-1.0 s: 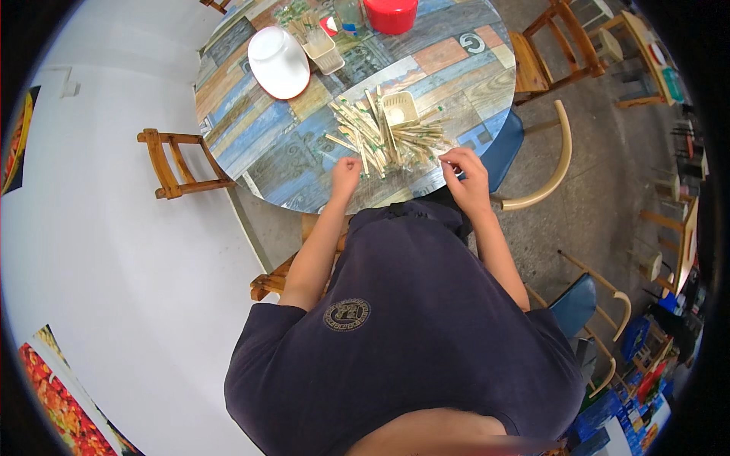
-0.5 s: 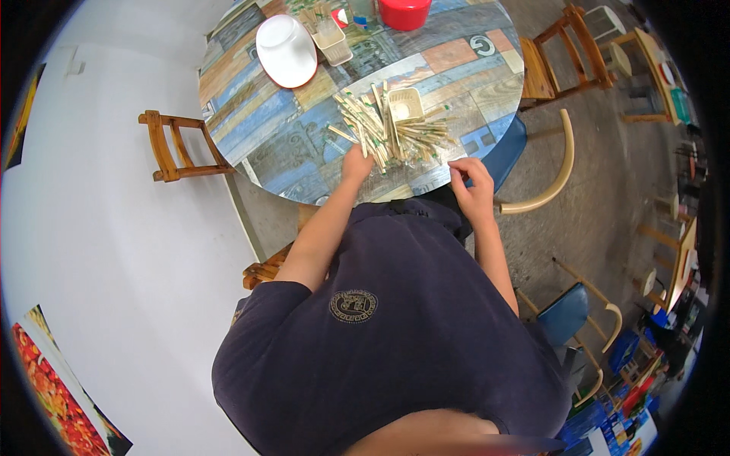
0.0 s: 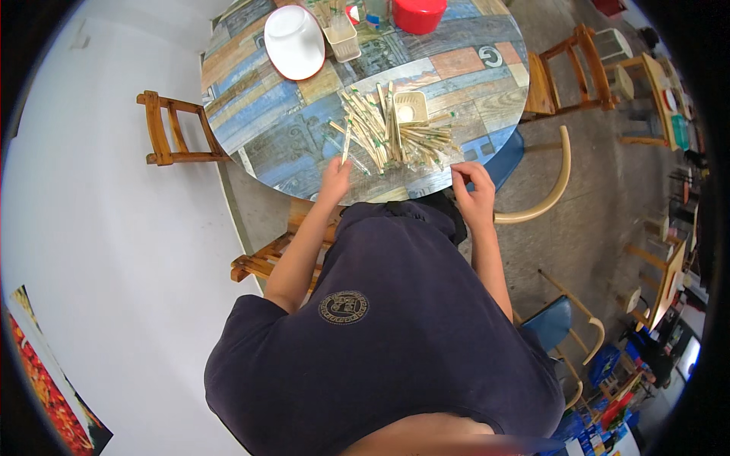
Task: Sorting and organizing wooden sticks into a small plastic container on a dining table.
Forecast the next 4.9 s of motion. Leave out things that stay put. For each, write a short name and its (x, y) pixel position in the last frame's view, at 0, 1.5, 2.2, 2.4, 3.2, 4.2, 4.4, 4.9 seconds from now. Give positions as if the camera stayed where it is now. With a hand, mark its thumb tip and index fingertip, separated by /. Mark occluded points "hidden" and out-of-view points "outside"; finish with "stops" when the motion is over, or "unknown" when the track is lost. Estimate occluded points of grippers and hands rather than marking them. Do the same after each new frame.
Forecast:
wrapped wooden chopsticks: hidden (369, 131) (349, 124) (414, 144) (480, 126) (430, 122) stops
wrapped wooden chopsticks: hidden hidden (328, 126) (328, 126) (328, 126) (328, 126) (333, 122) (350, 142)
left hand: (349, 160)/(350, 167) (381, 162)/(372, 162) (353, 165)/(349, 162) (385, 175)/(384, 165) (356, 161)/(354, 157) (345, 145)/(327, 130) (338, 144)/(323, 132) (352, 155)/(344, 148)
right hand: (458, 172)/(456, 166) (454, 160)/(456, 141) (450, 158)/(448, 147) (441, 156)/(449, 127) (468, 125)/(476, 116) (469, 165)/(478, 147) (498, 193)/(507, 182) (509, 230)/(509, 225)

